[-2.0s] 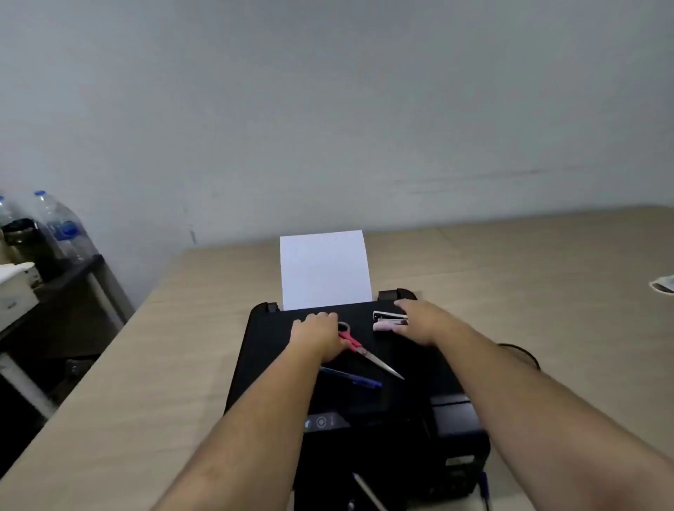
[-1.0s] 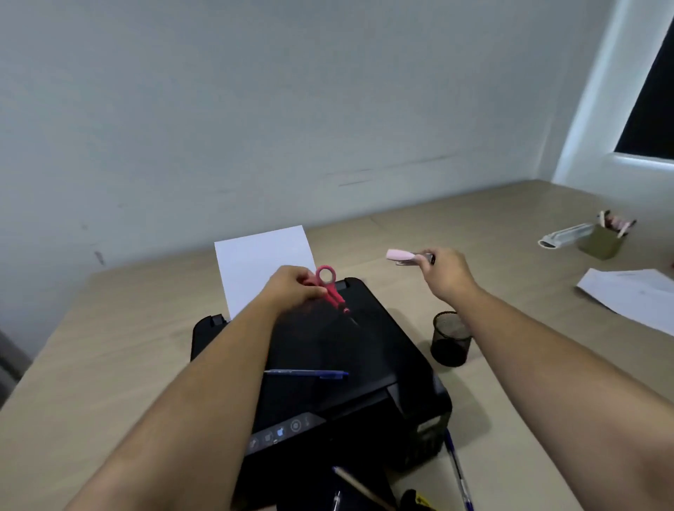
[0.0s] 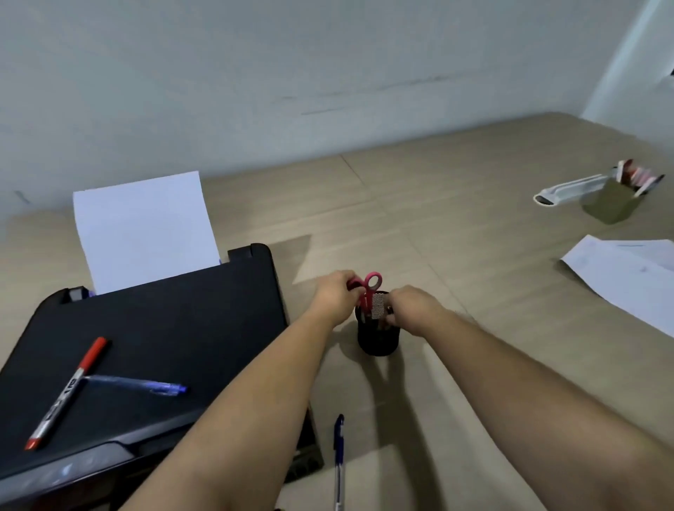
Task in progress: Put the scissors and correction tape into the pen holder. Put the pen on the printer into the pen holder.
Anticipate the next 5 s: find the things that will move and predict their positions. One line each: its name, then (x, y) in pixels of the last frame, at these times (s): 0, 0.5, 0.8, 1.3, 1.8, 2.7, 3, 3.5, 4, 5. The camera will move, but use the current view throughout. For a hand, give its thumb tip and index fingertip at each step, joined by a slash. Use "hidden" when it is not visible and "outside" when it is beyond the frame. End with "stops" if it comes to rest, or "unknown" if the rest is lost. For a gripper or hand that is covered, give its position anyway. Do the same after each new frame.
pink-handled scissors: (369, 295) (374, 281) stops
red marker: (67, 392) (67, 392) (67, 392) (60, 387) (79, 298) (364, 300) (367, 303) (365, 307) (365, 307) hidden
translucent blue pen: (137, 385) (137, 385) (137, 385) (113, 382) (198, 284) (397, 304) (392, 305) (397, 299) stops
clear pen with dark blue cap: (339, 464) (339, 464) (339, 464) (339, 464) (339, 464) (339, 464) (339, 464) (339, 464) (340, 470) (432, 294)
yellow and black box cutter: outside outside outside outside outside outside outside outside outside (370, 347)
left hand: (360, 291)/(361, 292) (345, 296)/(335, 268) (208, 283)/(213, 280) (64, 413)/(43, 412) (96, 322)/(92, 320) (369, 307)/(364, 309) (365, 312)/(353, 286) (384, 436)/(389, 432) outside (370, 340)/(364, 320)
right hand: (389, 317)/(392, 313) (381, 295)/(379, 292) (259, 285)/(259, 286) (125, 404)/(136, 385) (202, 289)/(205, 285) (395, 303)/(397, 303) (395, 311)/(393, 291) (396, 354)/(394, 359) (327, 500)/(340, 506) (419, 300)/(412, 314)

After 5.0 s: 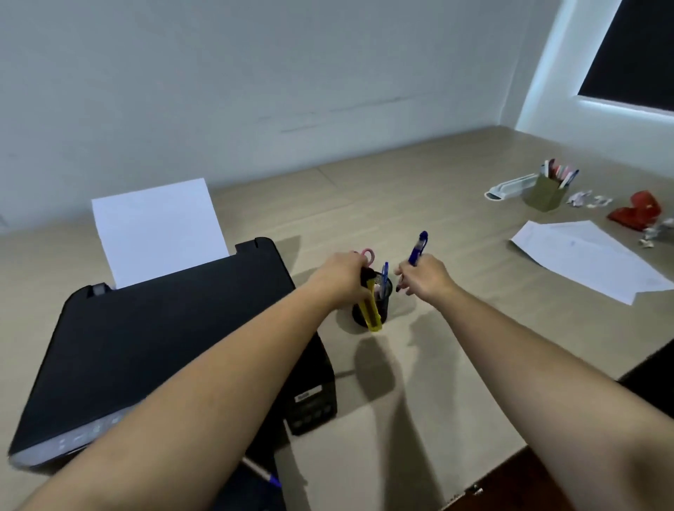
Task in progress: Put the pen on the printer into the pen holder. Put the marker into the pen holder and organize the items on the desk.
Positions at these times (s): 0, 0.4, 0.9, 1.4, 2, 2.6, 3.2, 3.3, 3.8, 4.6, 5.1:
clear pen with dark blue cap: (412, 260) (390, 262) (381, 284) (382, 280) (382, 280) (382, 280) (382, 280) (382, 280) hidden hidden hidden
yellow and black box cutter: (369, 301) (363, 271) (369, 291) (364, 295) stops
black and clear pen: outside outside outside outside outside outside (236, 296) (281, 269) (354, 275) hidden hidden
tan pen with blue cap: (258, 470) (258, 470) (258, 470) (258, 470) (258, 470) (236, 477) (317, 276) (356, 255) (386, 274) hidden hidden
left hand: (370, 291)/(363, 279) (360, 259)/(356, 253) (364, 276)/(362, 266) (348, 265)/(346, 245) (197, 422)/(180, 433) outside (240, 277)/(235, 295) (285, 254)/(282, 263) (354, 263)/(349, 266) (307, 255)/(315, 239) outside
right hand: (403, 263)/(398, 277) (386, 265)/(389, 272) (378, 283)/(379, 281) (385, 260)/(385, 244) (200, 409)/(225, 417) (240, 494)/(250, 480) (313, 269)/(311, 282) (350, 255)/(348, 263) (382, 273)/(384, 279) (356, 245)/(358, 242) (11, 488)/(18, 486)

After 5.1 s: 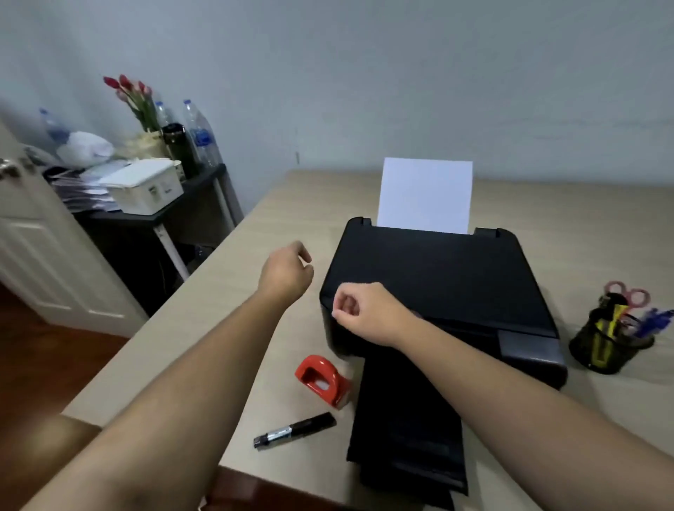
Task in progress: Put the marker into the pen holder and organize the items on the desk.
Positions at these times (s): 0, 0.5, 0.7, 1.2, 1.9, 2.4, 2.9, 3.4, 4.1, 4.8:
black marker: (295, 430) (301, 431) (296, 433) (233, 319) (533, 233) (576, 306) (602, 287) (609, 325) (608, 281) (608, 281)
red hole punch: (323, 380) (316, 380) (318, 380) (291, 306) (629, 302) (623, 409) (612, 414) stops
black mesh pen holder: (608, 342) (608, 342) (608, 342) (608, 342) (608, 342) (608, 342) (608, 342) (611, 351) (601, 344) (587, 301)
left hand: (306, 266)/(308, 262) (289, 434)/(282, 418) (275, 440)/(278, 430) (237, 325)/(229, 325) (556, 231)/(540, 230) (610, 288)/(595, 290) (634, 264)/(621, 264) (631, 325)/(619, 316) (582, 329)/(578, 329) (576, 289)/(578, 286)
right hand: (337, 313)/(338, 315) (314, 381)/(319, 361) (320, 382)/(327, 379) (296, 308)/(299, 300) (660, 312)/(664, 305) (647, 416)/(637, 402) (647, 340)/(654, 347) (640, 343)/(648, 341) (638, 337)/(646, 339) (616, 291)/(628, 292)

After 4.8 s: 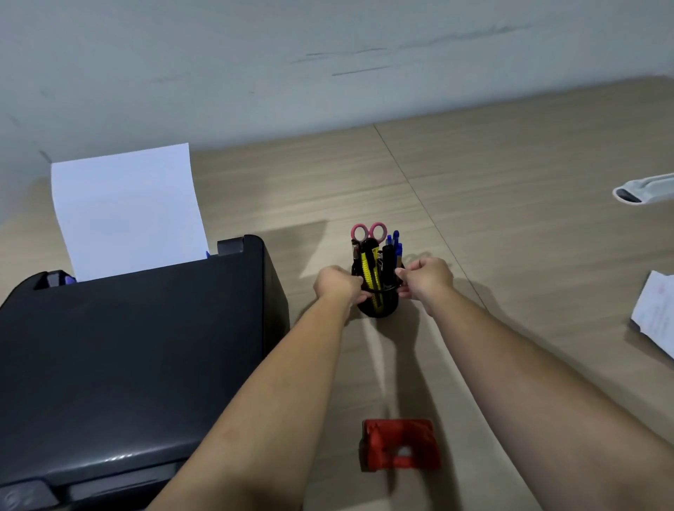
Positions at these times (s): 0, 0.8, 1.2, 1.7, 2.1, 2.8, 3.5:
red hole punch: (400, 444) (402, 444) (395, 376) (392, 353) stops
black printer: (126, 385) (126, 385) (126, 385) (126, 385) (126, 385) (118, 417) (133, 375)
left hand: (358, 283)/(356, 281) (386, 441)/(382, 424) (381, 375)/(375, 361) (379, 343)/(370, 327) (289, 288)/(291, 285) outside outside
right hand: (399, 271)/(406, 273) (426, 451)/(430, 443) (415, 374)/(409, 364) (413, 335)/(407, 321) (358, 284)/(347, 280) (210, 417)/(257, 375) (222, 363)/(268, 338)

